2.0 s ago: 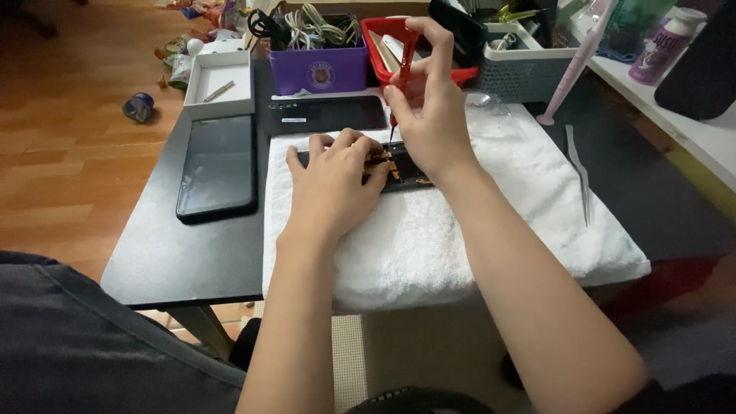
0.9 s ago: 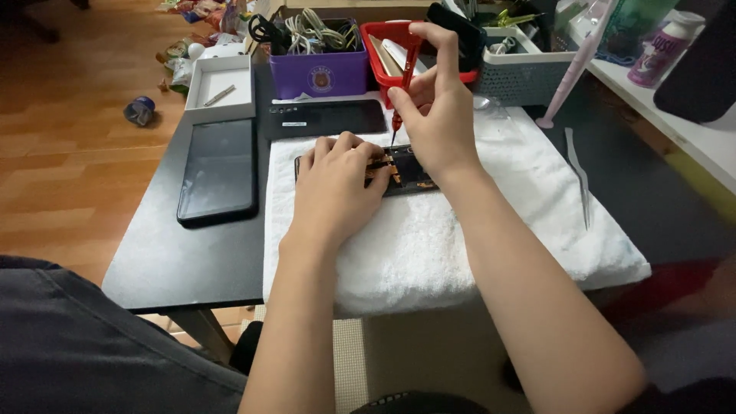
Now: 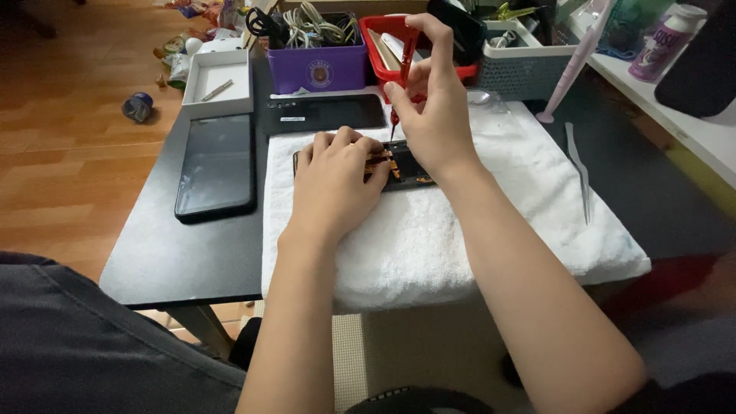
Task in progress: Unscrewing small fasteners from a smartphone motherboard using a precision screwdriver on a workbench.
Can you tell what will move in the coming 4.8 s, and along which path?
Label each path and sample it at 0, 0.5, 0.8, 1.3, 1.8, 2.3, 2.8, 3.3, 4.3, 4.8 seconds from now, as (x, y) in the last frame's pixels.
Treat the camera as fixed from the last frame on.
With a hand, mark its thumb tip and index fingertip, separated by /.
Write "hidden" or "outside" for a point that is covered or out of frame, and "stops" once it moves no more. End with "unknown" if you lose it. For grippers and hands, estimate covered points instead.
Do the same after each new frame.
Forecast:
right hand: (387, 84)/(406, 24) (404, 87)/(410, 16) (379, 81)/(404, 22) (395, 83)/(405, 23) (389, 84)/(408, 24) (394, 84)/(405, 23) (383, 84)/(411, 22) (402, 84)/(415, 21) (407, 80)/(420, 20) (381, 91)/(414, 25)

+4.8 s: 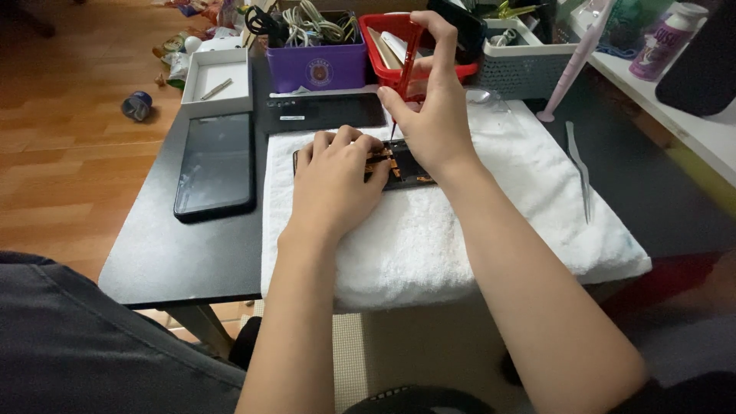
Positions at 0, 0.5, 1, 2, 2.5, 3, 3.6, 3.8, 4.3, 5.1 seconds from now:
red precision screwdriver: (406, 74) (406, 72) (406, 71) (406, 73) (406, 72) (406, 71) (407, 72) (406, 74) (408, 73) (421, 63)
right hand: (381, 89)/(413, 22) (391, 87)/(411, 22) (399, 90)/(409, 19) (397, 85)/(414, 17) (391, 80)/(413, 17) (398, 80)/(410, 16) (408, 83)/(412, 17) (397, 78)/(412, 19) (397, 77)/(413, 19) (409, 68)/(438, 10)

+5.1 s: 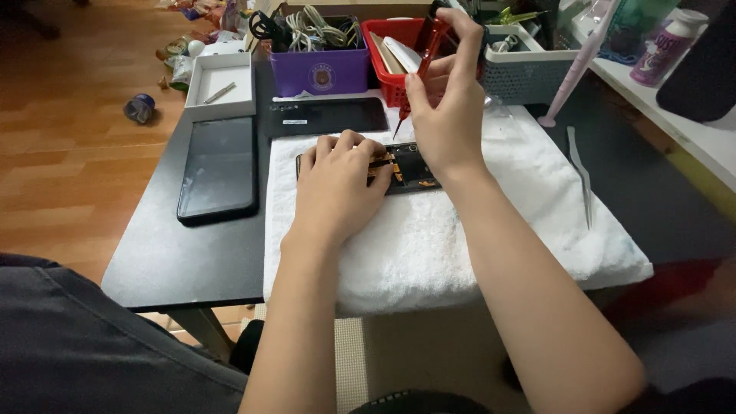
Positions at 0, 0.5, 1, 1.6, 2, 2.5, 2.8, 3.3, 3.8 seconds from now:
red precision screwdriver: (423, 69) (503, 42) (550, 73) (559, 82) (555, 77) (561, 66) (560, 67) (541, 56) (493, 71)
left hand: (391, 165)/(379, 160) (387, 164)/(380, 158) (388, 165)/(381, 157) (389, 165)/(382, 157) (390, 165)/(381, 158) (391, 165)/(380, 157) (388, 164)/(382, 158) (422, 185)/(385, 150) (421, 189)/(381, 137)
right hand: (412, 73)/(441, 17) (486, 41)/(501, 27) (564, 59)/(553, 52) (556, 57)/(559, 53) (535, 60)/(540, 55) (545, 58)/(549, 46) (547, 55)/(544, 47) (541, 45)/(507, 36) (479, 52)/(451, 80)

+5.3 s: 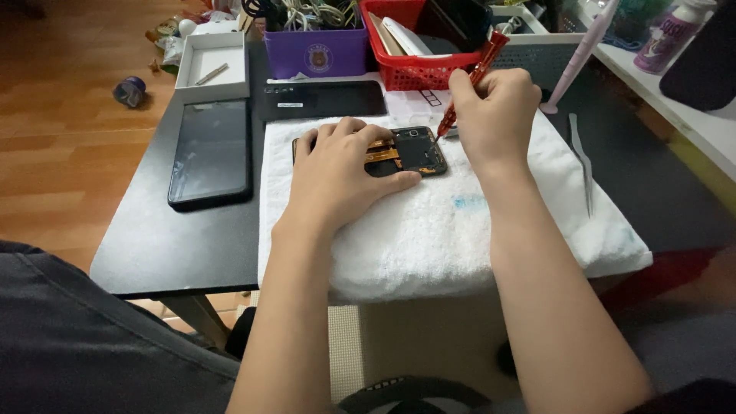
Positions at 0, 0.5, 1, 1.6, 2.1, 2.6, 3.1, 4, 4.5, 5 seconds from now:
red precision screwdriver: (473, 82) (479, 118) (475, 133) (487, 101) (485, 109) (483, 101) (488, 124) (471, 93) (393, 128) (395, 124)
left hand: (419, 175)/(388, 138) (419, 175)/(386, 137) (418, 176)/(385, 139) (420, 175)/(386, 139) (422, 176)/(386, 140) (416, 179)/(386, 139) (406, 187)/(380, 131) (407, 185)/(376, 123) (410, 185)/(374, 126) (416, 185)/(376, 123)
right hand: (454, 72)/(451, 112) (471, 112)/(473, 125) (475, 123)/(540, 110) (471, 101)/(522, 56) (474, 107)/(519, 69) (465, 102)/(512, 52) (477, 117)/(530, 94) (449, 115)/(449, 138) (400, 147)/(416, 141) (400, 154)/(415, 140)

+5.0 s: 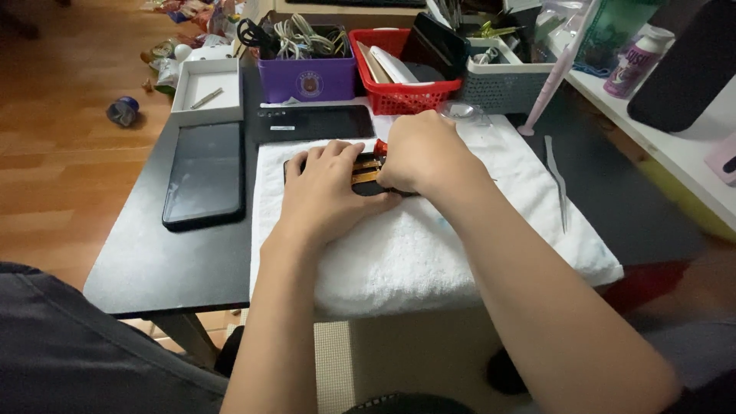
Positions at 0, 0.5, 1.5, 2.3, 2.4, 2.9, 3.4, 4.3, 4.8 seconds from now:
red precision screwdriver: (382, 147) (440, 168) (434, 169) (511, 105) (510, 101) (498, 89) (485, 102) (475, 108) (492, 102)
left hand: (402, 204)/(363, 146) (393, 203)/(366, 151) (383, 202)/(370, 163) (400, 205)/(371, 132) (400, 206)/(374, 132) (401, 205)/(374, 130) (402, 205)/(374, 131) (402, 203)/(366, 142) (390, 204)/(342, 121)
right hand: (386, 175)/(400, 162) (372, 160)/(381, 168) (373, 168)/(383, 174) (571, 69)/(519, 74) (562, 76)/(513, 82) (501, 79)/(531, 62) (495, 81)/(529, 62) (485, 85)/(540, 51) (502, 80)/(537, 62)

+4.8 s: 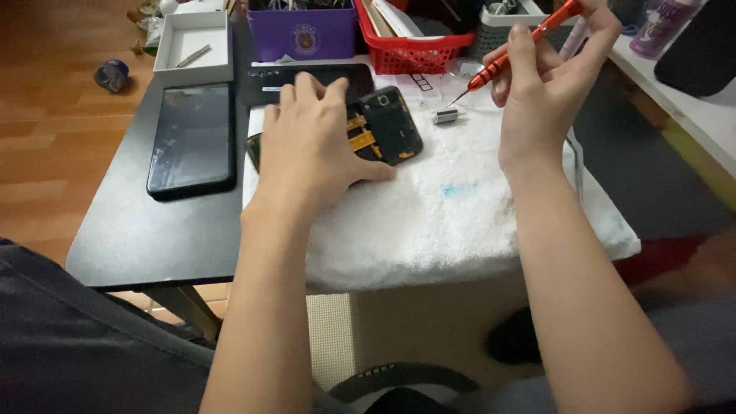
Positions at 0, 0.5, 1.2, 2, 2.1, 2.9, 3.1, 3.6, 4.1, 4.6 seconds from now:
red precision screwdriver: (509, 55) (510, 56) (489, 57) (444, 66) (442, 65) (419, 60) (428, 62) (425, 62) (429, 55) (426, 54)
opened smartphone with orange ribbon cables: (351, 136) (285, 113) (350, 130) (352, 142) stops
left hand: (391, 173)/(339, 79) (282, 60)/(276, 88) (341, 124)/(321, 128) (403, 156)/(350, 95) (402, 158)/(352, 101) (404, 159)/(358, 118) stops
right hand: (523, 28)/(566, 4) (522, 27)/(569, 5) (495, 34)/outside (434, 60)/(473, 19) (433, 57)/(472, 15) (388, 71)/(432, 1) (403, 70)/(448, 2) (420, 74)/outside (403, 75)/outside (422, 78)/outside

